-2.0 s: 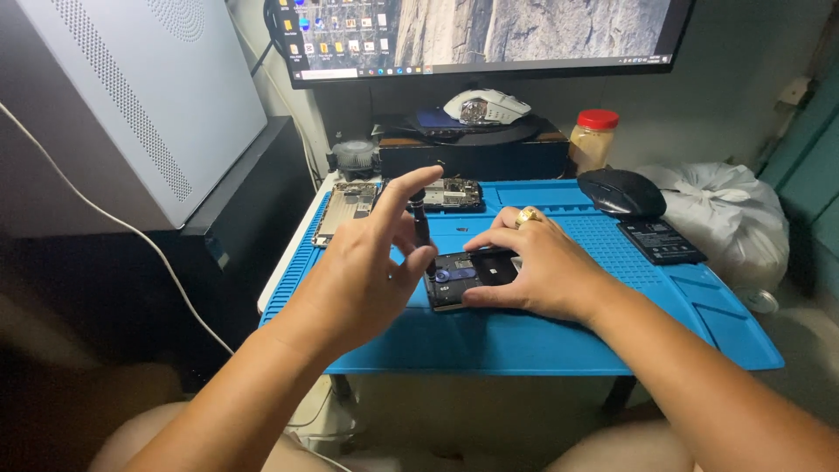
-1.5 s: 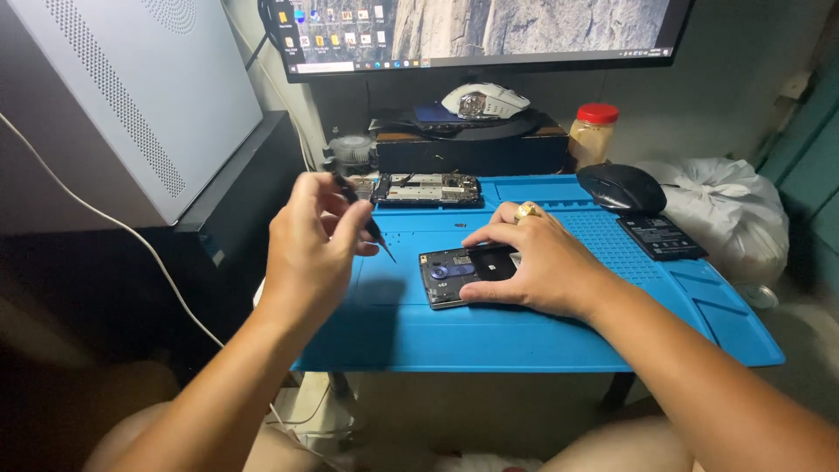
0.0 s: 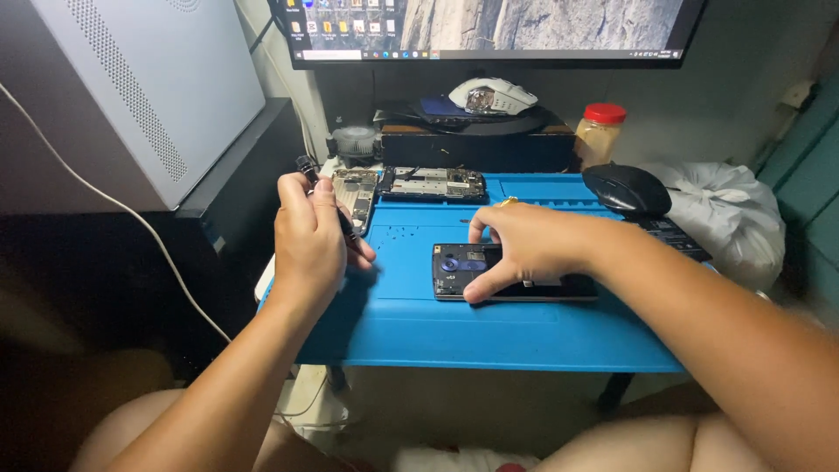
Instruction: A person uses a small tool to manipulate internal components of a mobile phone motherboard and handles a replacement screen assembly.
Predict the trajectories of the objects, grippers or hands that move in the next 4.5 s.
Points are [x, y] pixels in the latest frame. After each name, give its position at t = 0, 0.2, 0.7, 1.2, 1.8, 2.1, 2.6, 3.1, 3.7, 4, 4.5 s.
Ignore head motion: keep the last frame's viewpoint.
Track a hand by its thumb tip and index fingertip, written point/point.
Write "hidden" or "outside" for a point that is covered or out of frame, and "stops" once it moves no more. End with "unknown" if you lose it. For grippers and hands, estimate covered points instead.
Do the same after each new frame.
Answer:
black precision screwdriver: [338, 215] [338, 215] [341, 215] [344, 214] [344, 211] [345, 212] [347, 211] [346, 205] [350, 208] [342, 204] [351, 201]
black phone with open back and white label: [511, 273] [515, 272] [537, 217] [521, 210] [521, 248] [512, 256] [503, 259] stops
left hand: [318, 182]/[325, 185] [317, 184]/[324, 186] [322, 183]/[329, 184] [326, 183]/[333, 184] [329, 184]/[339, 185] [331, 185]/[340, 185] [340, 189]/[342, 187] [347, 195]/[346, 185] [355, 197]/[350, 190] [339, 190]/[340, 186] [352, 194]/[355, 192]
right hand: [467, 305]/[480, 246] [466, 302]/[487, 243] [503, 174]/[522, 164] [540, 165]/[554, 172] [538, 241]/[565, 205] [522, 254]/[554, 231] [481, 247]/[494, 217] [459, 261]/[463, 238] [487, 227]/[491, 240] stops

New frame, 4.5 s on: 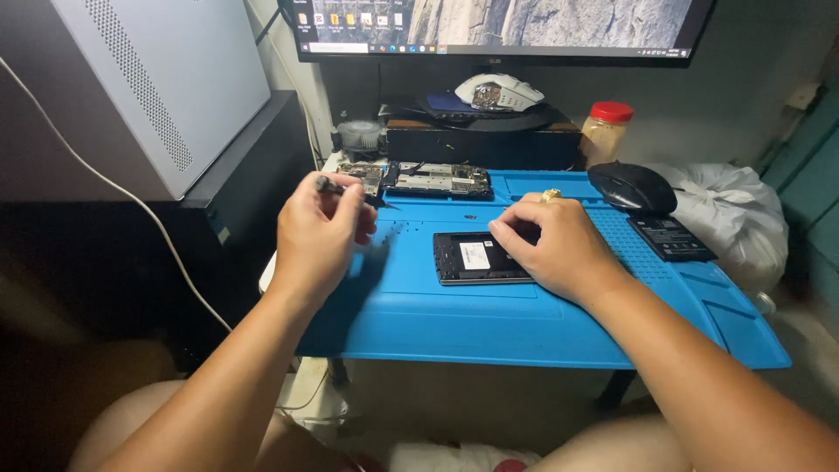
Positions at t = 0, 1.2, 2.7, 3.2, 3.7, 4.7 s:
black precision screwdriver: [357, 195] [374, 200] [397, 201] [398, 200] [398, 196] [393, 203]
left hand: [359, 188]/[361, 186] [368, 185]/[379, 190] [382, 183]/[398, 186] [381, 181]/[399, 187] [380, 179]/[396, 185] [376, 185]/[393, 191]
right hand: [496, 221]/[499, 236] [464, 231]/[466, 225] unknown

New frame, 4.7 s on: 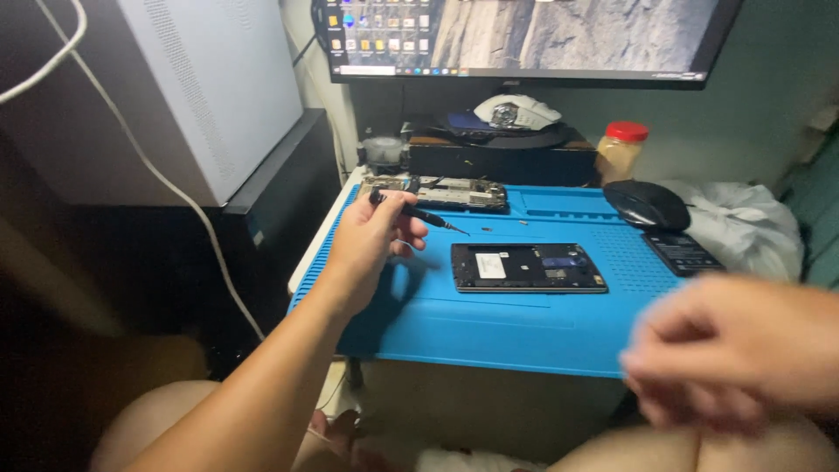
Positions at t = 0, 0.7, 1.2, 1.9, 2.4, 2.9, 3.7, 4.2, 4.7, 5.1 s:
black precision screwdriver: [416, 212] [421, 214] [425, 218] [427, 219] [424, 200] [432, 202] [460, 200] [458, 205] stops
left hand: [401, 196]/[416, 201] [404, 194]/[423, 198] [409, 197]/[426, 201] [413, 198]/[429, 203] [417, 174]/[427, 188] [434, 179]/[441, 195] [477, 172]/[472, 175] [477, 176]/[471, 184] [467, 184]/[472, 188] [461, 179]/[471, 179]
right hand: [621, 365]/[650, 408] [475, 256]/[477, 242] [479, 248]/[477, 248] [480, 251]/[479, 251] [478, 251]/[476, 242] stops

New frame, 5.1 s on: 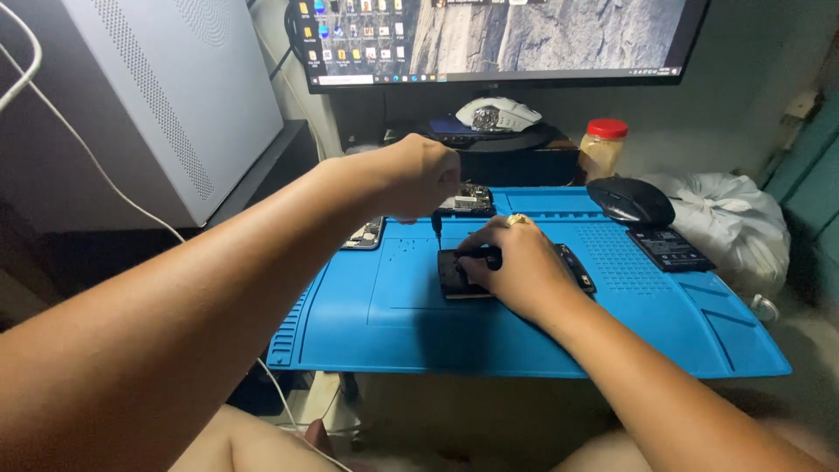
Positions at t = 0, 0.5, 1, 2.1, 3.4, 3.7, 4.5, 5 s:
black precision screwdriver: [437, 219] [436, 222] [376, 246] [360, 228] [406, 243] [407, 244] [410, 248] [406, 252]
left hand: [441, 188]/[451, 187] [431, 187]/[457, 181] [363, 222]/[383, 200] [340, 213]/[354, 198] [388, 233]/[396, 212] [388, 234]/[398, 213] [392, 234]/[403, 215] [389, 222]/[405, 196]

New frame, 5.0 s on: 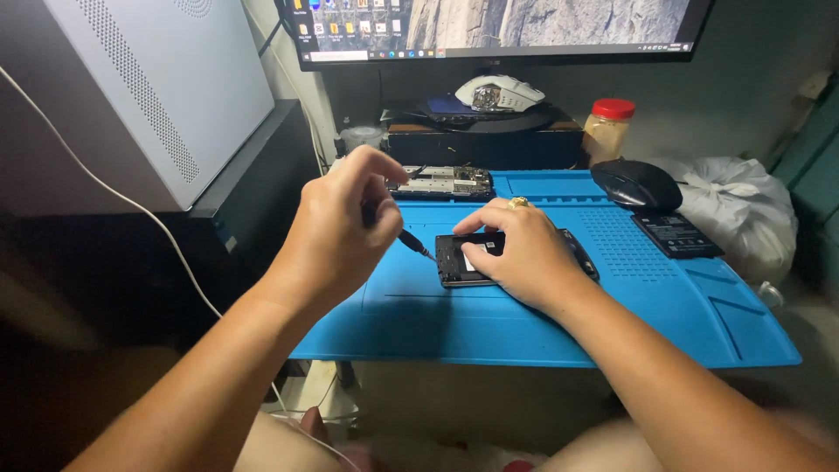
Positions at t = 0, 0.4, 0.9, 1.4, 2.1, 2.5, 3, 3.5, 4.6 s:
black precision screwdriver: [404, 236] [422, 243] [440, 253] [442, 250] [441, 249] [442, 251] [396, 240] [371, 216] [410, 230]
left hand: [385, 204]/[403, 176] [407, 210]/[433, 178] [447, 209]/[466, 197] [447, 195]/[475, 199] [435, 196]/[475, 204] [438, 195]/[481, 201] [378, 211]/[400, 201] [359, 199]/[358, 178] [397, 216]/[396, 192]

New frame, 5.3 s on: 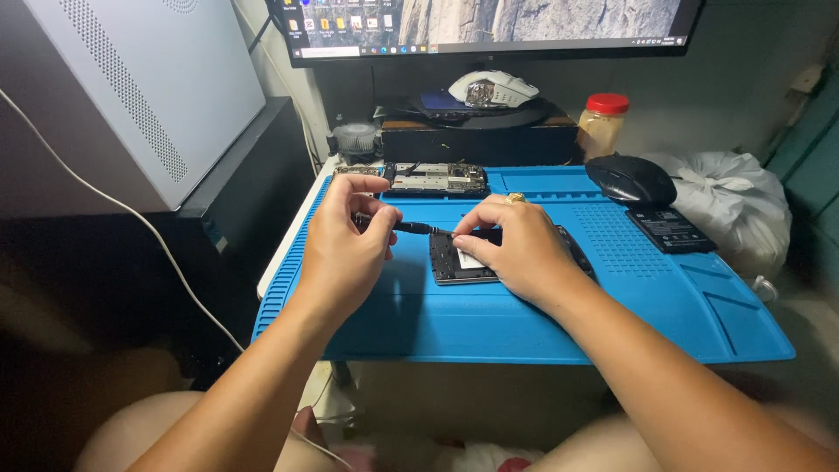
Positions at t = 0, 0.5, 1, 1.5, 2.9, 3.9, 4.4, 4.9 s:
black precision screwdriver: [404, 227] [404, 225] [404, 226] [405, 220] [426, 208] [445, 213] stops
left hand: [387, 212]/[387, 186] [388, 211]/[387, 185] [388, 209]/[387, 184] [392, 197]/[389, 177] [425, 172]/[440, 138] [449, 168]/[471, 151] [444, 162]/[468, 145] [435, 168]/[463, 154]
right hand: [460, 242]/[459, 237] [459, 240]/[457, 236] [458, 242]/[457, 237] [459, 243]/[457, 238] [477, 244]/[459, 247] [472, 243]/[457, 245] stops

